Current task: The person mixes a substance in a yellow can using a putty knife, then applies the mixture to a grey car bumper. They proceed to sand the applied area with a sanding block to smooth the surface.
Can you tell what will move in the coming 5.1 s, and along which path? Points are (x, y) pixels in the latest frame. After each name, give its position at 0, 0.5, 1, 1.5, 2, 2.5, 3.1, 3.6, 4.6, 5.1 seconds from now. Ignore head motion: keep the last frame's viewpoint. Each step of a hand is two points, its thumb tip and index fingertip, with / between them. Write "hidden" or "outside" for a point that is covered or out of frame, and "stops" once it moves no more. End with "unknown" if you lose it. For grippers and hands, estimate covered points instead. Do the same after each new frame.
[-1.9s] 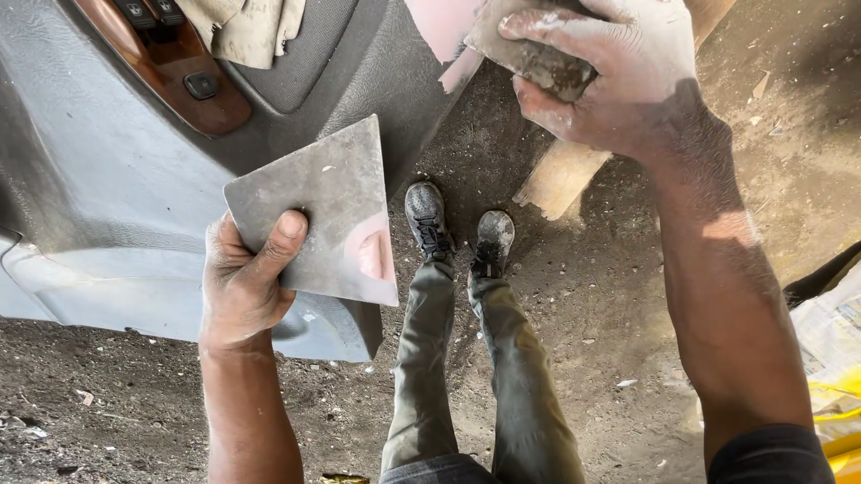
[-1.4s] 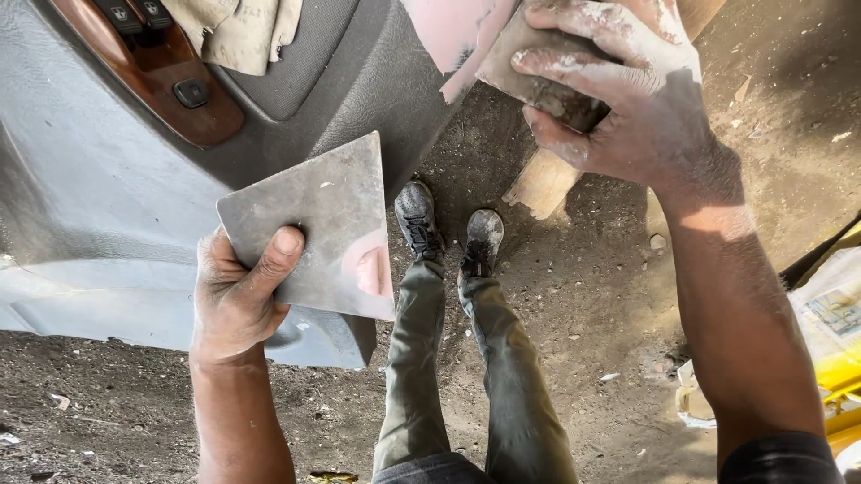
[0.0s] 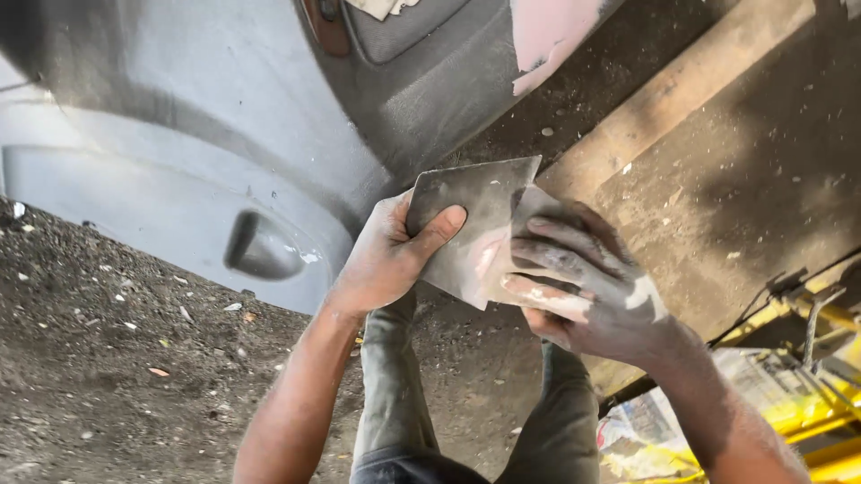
large metal putty spreader with a blob of pink filler: (468, 222) (387, 160) (387, 165) (389, 164) (386, 164) (397, 149) (452, 128) (428, 192) (427, 183) (394, 144)
smaller stained metal putty spreader: (535, 249) (577, 92) (593, 137) (546, 134) (544, 132) (548, 136) (559, 126) (632, 161) (553, 251) (493, 153)
left hand: (454, 207)/(459, 202) (367, 161)/(369, 148) (373, 162)/(369, 153) (374, 153)/(373, 150) (369, 156)/(368, 152) (386, 143)/(379, 134) (443, 109)/(436, 99) (414, 194)/(413, 194) (419, 182)/(414, 181) (385, 131)/(371, 124)
right hand: (527, 298)/(513, 282) (549, 125)/(559, 98) (596, 153)/(608, 117) (557, 144)/(553, 133) (546, 129)/(542, 126) (556, 144)/(561, 136) (555, 116)/(549, 123) (632, 166)/(625, 138) (537, 274)/(523, 249) (493, 163)/(503, 164)

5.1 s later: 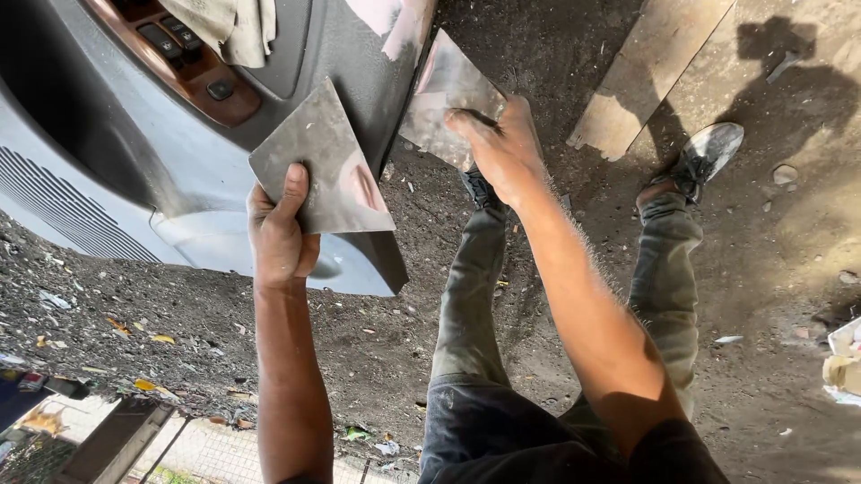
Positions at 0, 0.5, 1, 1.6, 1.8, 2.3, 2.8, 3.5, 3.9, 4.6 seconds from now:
large metal putty spreader with a blob of pink filler: (319, 168) (319, 168) (311, 196) (396, 242) (414, 232) (325, 161) stops
smaller stained metal putty spreader: (451, 105) (427, 94) (411, 95) (531, 236) (523, 247) (484, 106) (455, 93) (430, 94) (480, 62) (446, 50)
left hand: (293, 169)/(299, 159) (293, 169)/(302, 158) (286, 202)/(294, 190) (373, 234)/(387, 224) (397, 224)/(404, 215) (297, 161)/(303, 153) stops
right hand: (448, 120)/(475, 107) (424, 99)/(426, 102) (411, 108)/(414, 94) (539, 260)/(490, 256) (542, 282)/(494, 278) (489, 126)/(495, 104) (461, 109)/(461, 66) (445, 117)/(447, 68) (492, 69)/(492, 26) (438, 36)/outside

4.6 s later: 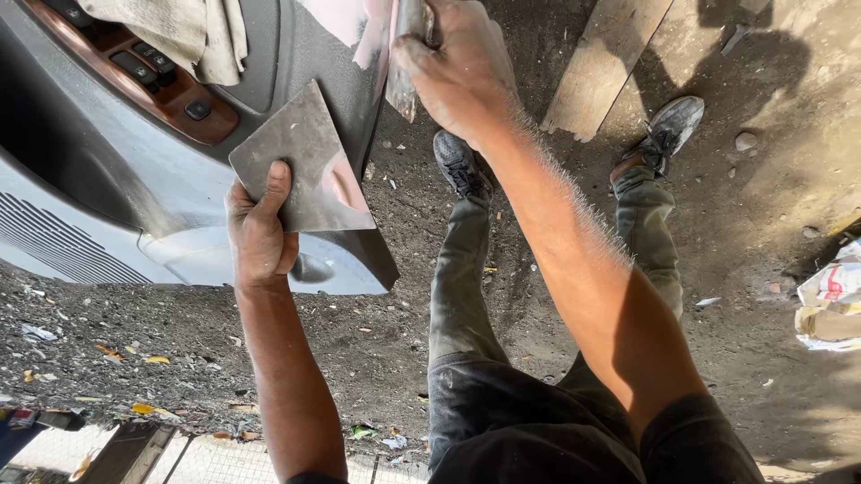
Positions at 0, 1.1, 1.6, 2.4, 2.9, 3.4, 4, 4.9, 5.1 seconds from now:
large metal putty spreader with a blob of pink filler: (301, 167) (301, 163) (282, 208) (413, 241) (361, 259) (356, 261) (425, 251) (401, 259) (373, 251)
smaller stained metal putty spreader: (408, 54) (428, 87) (400, 105) (496, 257) (441, 106) (424, 101) (509, 275) (463, 288) (480, 234)
left hand: (279, 167)/(282, 160) (275, 164)/(281, 154) (254, 216)/(260, 199) (386, 242)/(395, 235) (336, 265)/(340, 252) (331, 268)/(336, 255) (393, 256)/(397, 247) (384, 261)/(395, 251) (347, 249)/(362, 242)
right hand: (399, 42)/(398, 5) (427, 94)/(430, 83) (395, 117)/(398, 78) (488, 298)/(474, 253) (478, 77)/(429, 78) (451, 69)/(432, 58) (513, 317)/(495, 263) (468, 343)/(451, 314) (496, 277)/(462, 268)

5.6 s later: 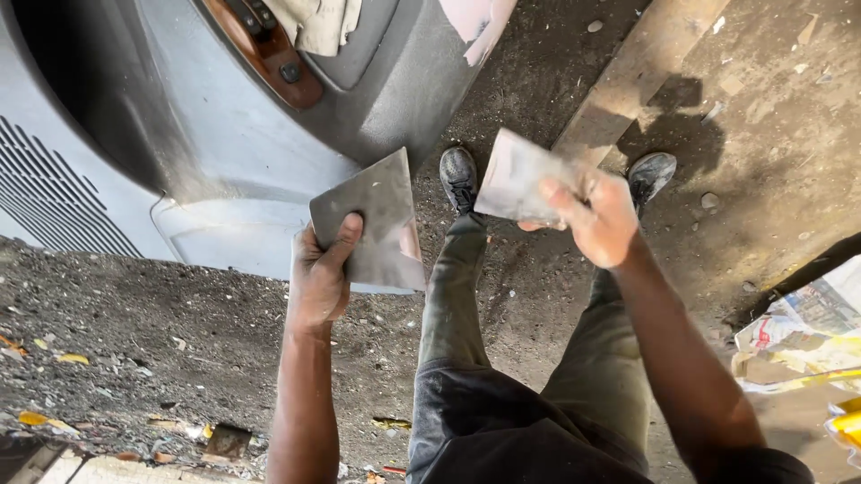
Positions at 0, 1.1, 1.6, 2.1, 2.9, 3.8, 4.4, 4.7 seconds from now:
large metal putty spreader with a blob of pink filler: (371, 226) (323, 248) (430, 224) (464, 177) (344, 121) (307, 110) (326, 138) (288, 165)
smaller stained metal putty spreader: (527, 181) (457, 38) (513, 298) (605, 235) (500, 109) (426, 164) (558, 103) (525, 152)
left hand: (358, 227)/(368, 220) (301, 246)/(316, 239) (409, 224)/(417, 215) (458, 145)/(457, 148) (322, 98)/(328, 106) (278, 88)/(290, 92) (302, 112)/(313, 120) (258, 149)/(277, 148)
right hand: (546, 201)/(537, 194) (482, 41)/(481, 63) (511, 323)/(510, 300) (598, 283)/(579, 258) (498, 116)/(512, 85) (426, 191)/(424, 115) (523, 129)/(548, 75) (501, 175)/(520, 109)

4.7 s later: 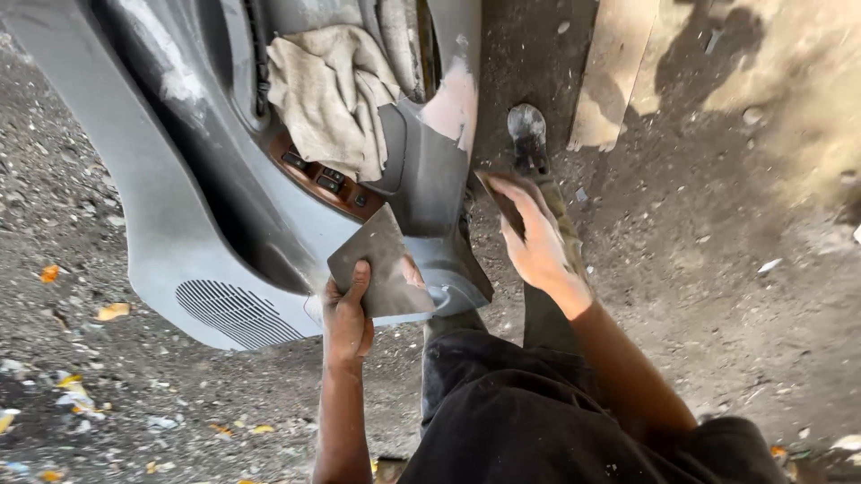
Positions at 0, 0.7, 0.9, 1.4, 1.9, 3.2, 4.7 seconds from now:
large metal putty spreader with a blob of pink filler: (378, 266) (422, 252) (473, 224) outside outside outside outside
smaller stained metal putty spreader: (509, 204) (521, 251) (582, 278) outside outside outside outside
left hand: (362, 265)/(369, 259) (428, 278)/(414, 238) (462, 234)/(469, 208) outside outside outside outside
right hand: (500, 222)/(494, 182) (564, 287)/(524, 279) (583, 324)/(554, 301) outside outside outside outside

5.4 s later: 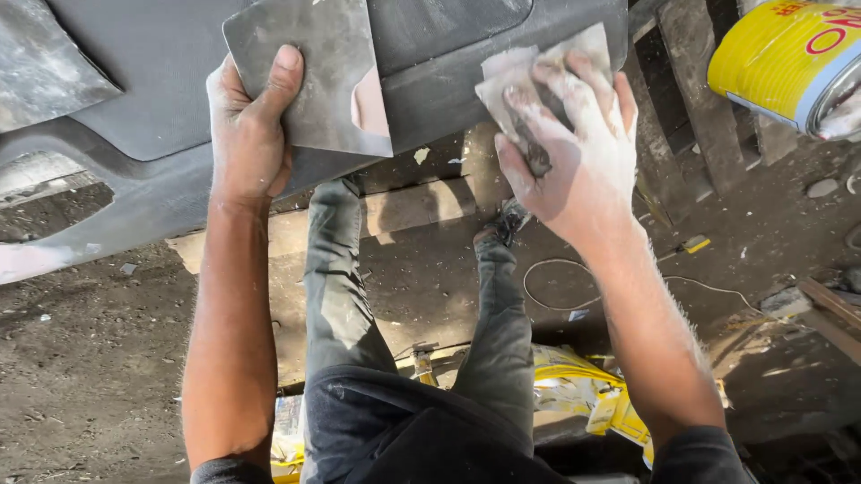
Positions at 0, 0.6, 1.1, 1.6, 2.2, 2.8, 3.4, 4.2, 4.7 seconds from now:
large metal putty spreader with a blob of pink filler: (316, 74) (317, 81) (316, 75) (479, 193) (504, 187) (355, 59) stops
smaller stained metal putty spreader: (541, 94) (535, 102) (539, 138) (541, 260) (545, 219) (593, 71) (588, 108) (592, 117) (621, 63)
left hand: (289, 56)/(300, 47) (299, 65)/(307, 55) (299, 64)/(304, 68) (462, 190)/(465, 184) (497, 173)/(497, 164) (345, 53)/(346, 50) (348, 52)/(345, 53) (354, 49)/(348, 45) (349, 50)/(344, 43)
right hand: (509, 151)/(516, 112) (502, 143)/(516, 105) (509, 170)/(523, 142) (522, 300)/(541, 254) (541, 279)/(523, 247) (551, 116)/(578, 66) (550, 147)/(573, 106) (557, 147)/(576, 116) (583, 111)/(604, 64)

